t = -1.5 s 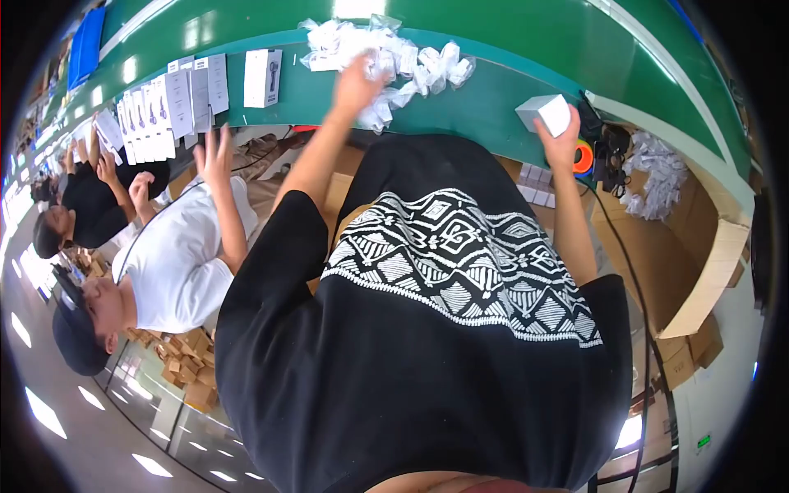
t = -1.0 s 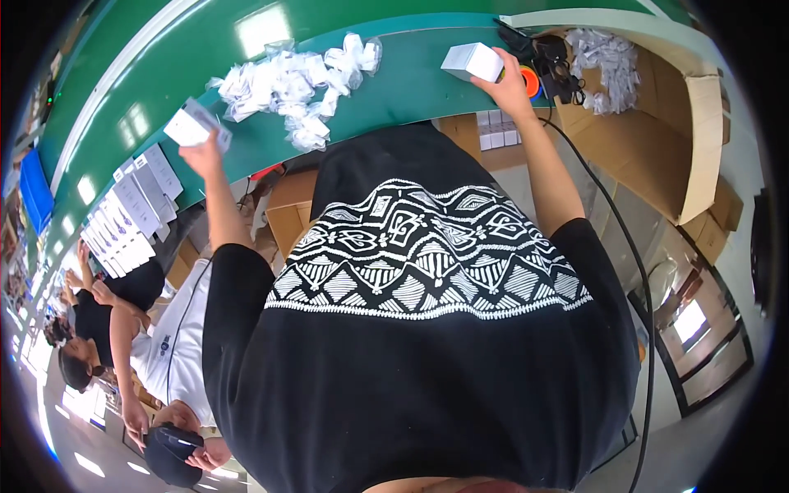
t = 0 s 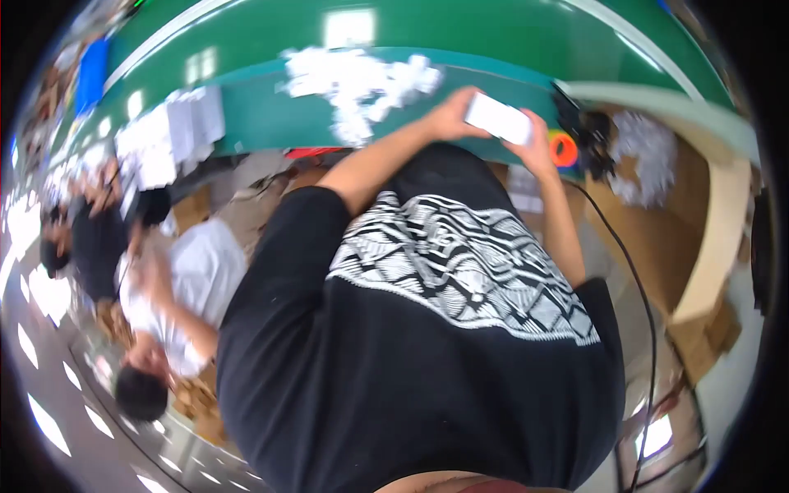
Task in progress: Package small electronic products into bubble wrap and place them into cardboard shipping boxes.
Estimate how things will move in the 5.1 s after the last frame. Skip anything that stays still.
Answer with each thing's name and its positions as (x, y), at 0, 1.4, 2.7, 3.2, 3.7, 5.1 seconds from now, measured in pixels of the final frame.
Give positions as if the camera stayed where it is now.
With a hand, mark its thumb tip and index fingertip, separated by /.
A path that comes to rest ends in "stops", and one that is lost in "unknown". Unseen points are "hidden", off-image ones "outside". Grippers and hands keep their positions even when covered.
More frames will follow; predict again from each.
white product box: (513, 124) (589, 249) stops
white product box: (485, 112) (584, 230) stops
white product box: hidden (196, 121) (472, 117) (335, 174) (410, 399) (496, 241)
empty brown cardboard carton: (326, 202) (326, 202) (326, 202) (326, 202) (437, 92) (209, 98)
left hand: (485, 134)/(483, 92) (200, 103)/(174, 94) (457, 141)/(450, 106) (349, 188)/(327, 188) (423, 402)/(420, 397) (511, 289)/(506, 293)
right hand: (506, 141)/(522, 109) (514, 150)/(514, 137) (468, 138)/(480, 117) (478, 153)/(477, 161) (490, 150)/(492, 150) (221, 128)/(224, 117)

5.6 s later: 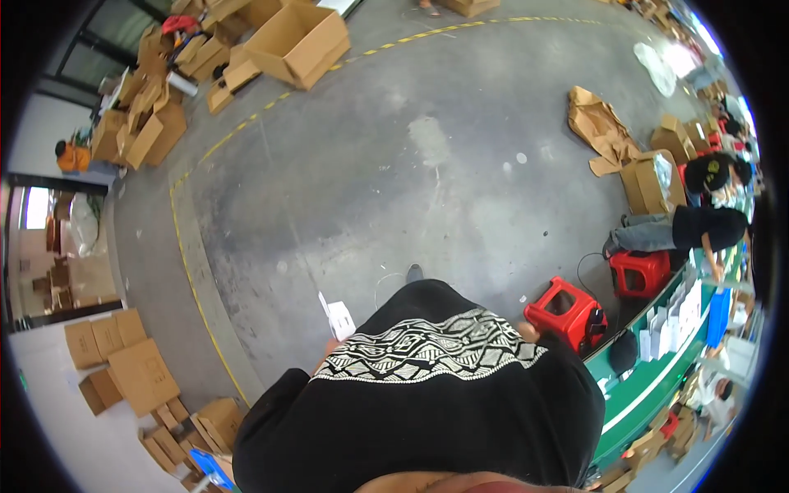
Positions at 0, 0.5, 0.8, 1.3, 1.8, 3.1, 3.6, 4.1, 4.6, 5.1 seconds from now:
white product box: (339, 320) (314, 322) (304, 292) (380, 204) (415, 201) (367, 283) (342, 297) (343, 325) (355, 301) (345, 307)
left hand: (352, 333)/(340, 338) (320, 343)/(311, 336) (312, 313)/(302, 302) (372, 227)/(366, 213) (384, 212)/(388, 195) (358, 306)/(345, 289) (347, 320)/(333, 304) (346, 347)/(337, 345) (360, 321)/(346, 308) (352, 330)/(339, 321)
right hand: (508, 325)/(508, 322) (432, 341)/(434, 341) (435, 367)/(435, 366) (423, 377)/(422, 382) (475, 461)/(476, 449) (521, 376)/(553, 377) (539, 360)/(560, 360) (534, 373)/(565, 369) (526, 371)/(555, 362) (523, 370)/(552, 361)

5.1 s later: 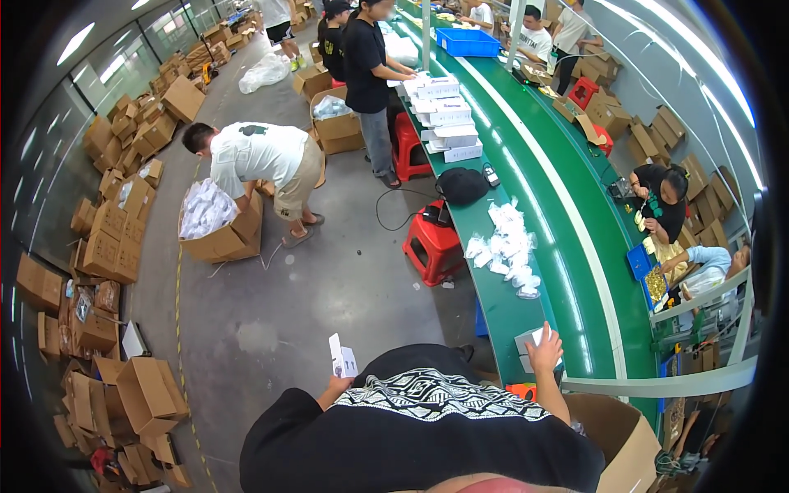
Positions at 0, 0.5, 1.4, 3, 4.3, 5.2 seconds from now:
white product box: (344, 360) (343, 357) (361, 382) (349, 484) (265, 386) (413, 271)
cardboard carton full of bagged products: (219, 222) (219, 222) (219, 222) (261, 244) (288, 237) (288, 237)
left hand: (358, 378)/(341, 377) (350, 360)/(334, 366) (365, 362)/(360, 373) (348, 480)/(360, 489) (272, 388)/(262, 390) (406, 288)/(406, 259)
right hand: (530, 345)/(549, 323) (530, 343)/(550, 321) (539, 344)/(557, 322) (291, 253)/(294, 256) (323, 241)/(326, 237) (460, 305)/(476, 304)

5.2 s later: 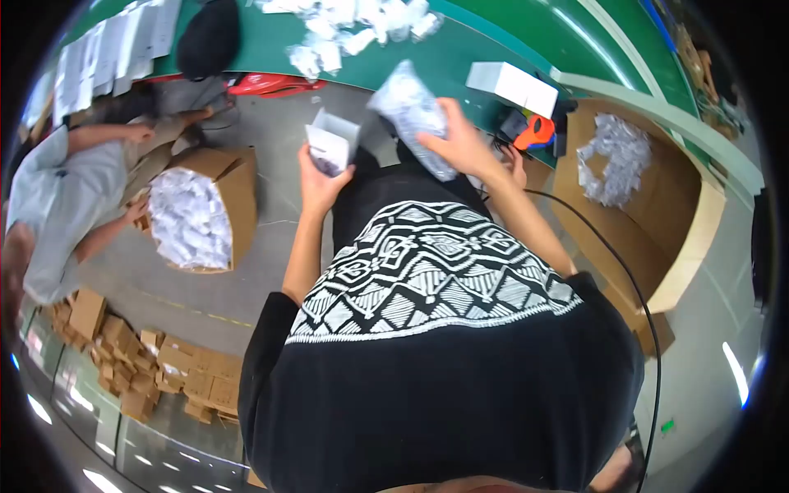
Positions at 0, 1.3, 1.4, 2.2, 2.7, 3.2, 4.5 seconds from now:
white product box: (332, 143) (377, 122) (367, 126) (361, 91) (389, 101) (345, 98) (442, 57)
plastic-wrapped electronic product: (413, 117) (453, 141) (445, 148) (374, 101) (389, 90) (342, 81) hidden
small bagged white accessory: hidden hidden hidden hidden hidden (454, 52) (449, 35)
left hand: (351, 168)/(311, 141) (360, 159)/(396, 86) (366, 170)/(398, 100) (379, 135)/(399, 42) (373, 136)/(364, 25) (349, 121)/(311, 56) (443, 112)/(430, 16)
right hand: (421, 135)/(431, 105) (480, 170)/(477, 129) (477, 178)/(474, 138) (379, 130)/(382, 82) (387, 138)/(396, 55) (446, 53)/(460, 56) (457, 122)/(498, 64)

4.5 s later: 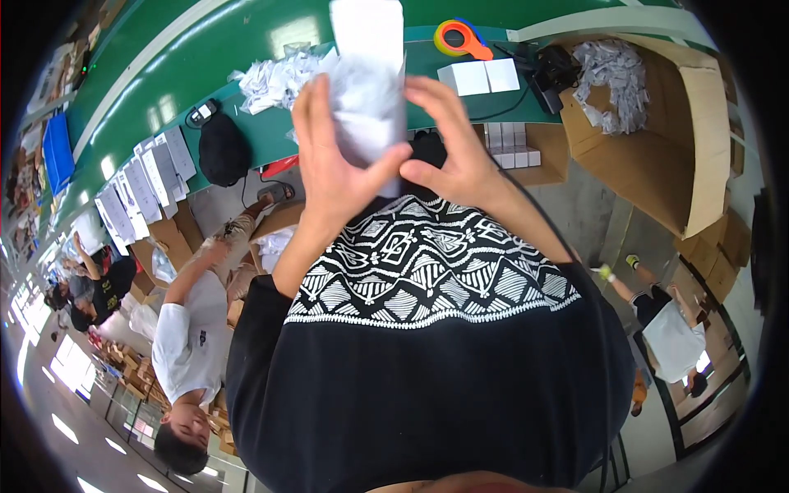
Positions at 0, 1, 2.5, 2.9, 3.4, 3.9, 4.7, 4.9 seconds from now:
white product box: (369, 111) (410, 148) (431, 156) (466, 142) (421, 127) (389, 104) (440, 140) (439, 147)
small bagged white accessory: (364, 89) hidden (440, 86) hidden hidden hidden hidden hidden
left hand: (401, 150)/(341, 83) (367, 108)/(366, 73) (434, 132)/(423, 72) (452, 135)/(454, 50) (392, 70)/(373, 8) (357, 49)/(355, 14) (442, 99)/(445, 64) (431, 102)/(421, 57)
right hand: (407, 159)/(416, 88) (407, 78)/(448, 13) (472, 112)/(468, 90) (479, 97)/(478, 85) (388, 64)/(393, 73) (373, 18)/(376, 30) (494, 32)/(465, 15) (461, 84)/(438, 65)

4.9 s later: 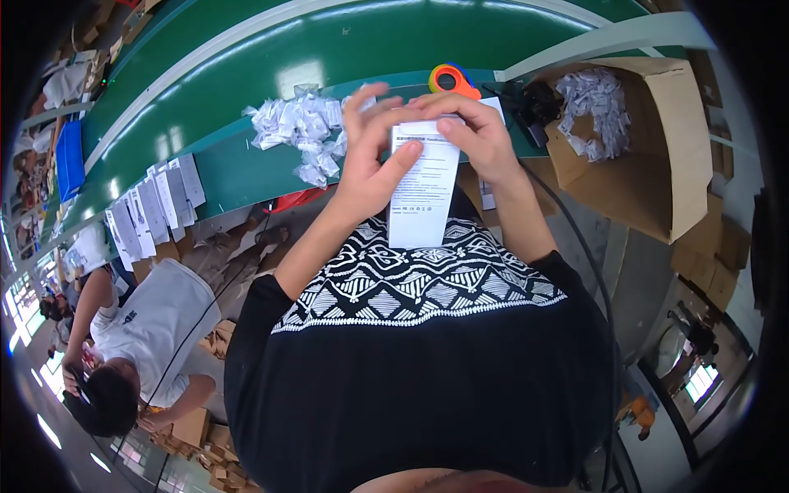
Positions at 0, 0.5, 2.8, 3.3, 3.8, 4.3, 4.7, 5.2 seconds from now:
white product box: (492, 108) (492, 108) hidden hidden (477, 133) (432, 146) stops
white product box: hidden hidden (472, 105) (463, 111) (445, 123) (395, 142) (408, 144) (408, 144)
white product box: (423, 182) (427, 191) (417, 123) (417, 123) (397, 126) (370, 153) (376, 142) (386, 139)
orange tape dispenser: (452, 83) (452, 83) (452, 83) (452, 83) (452, 83) (452, 83) (430, 95) (400, 106)
left hand: (414, 143)/(404, 105) (431, 165)/(418, 110) (393, 308)/(396, 305) (344, 246)/(345, 243) (420, 133)/(388, 114) (391, 164)/(361, 147) (407, 148)/(371, 133) (416, 157)/(384, 132)
right hand: (439, 125)/(419, 111) (442, 141)/(419, 122) (476, 108)/(462, 74) (475, 118)/(467, 80) (449, 119)/(440, 88) (394, 126)/(384, 104) (439, 92)/(424, 75) (415, 87)/(394, 76)

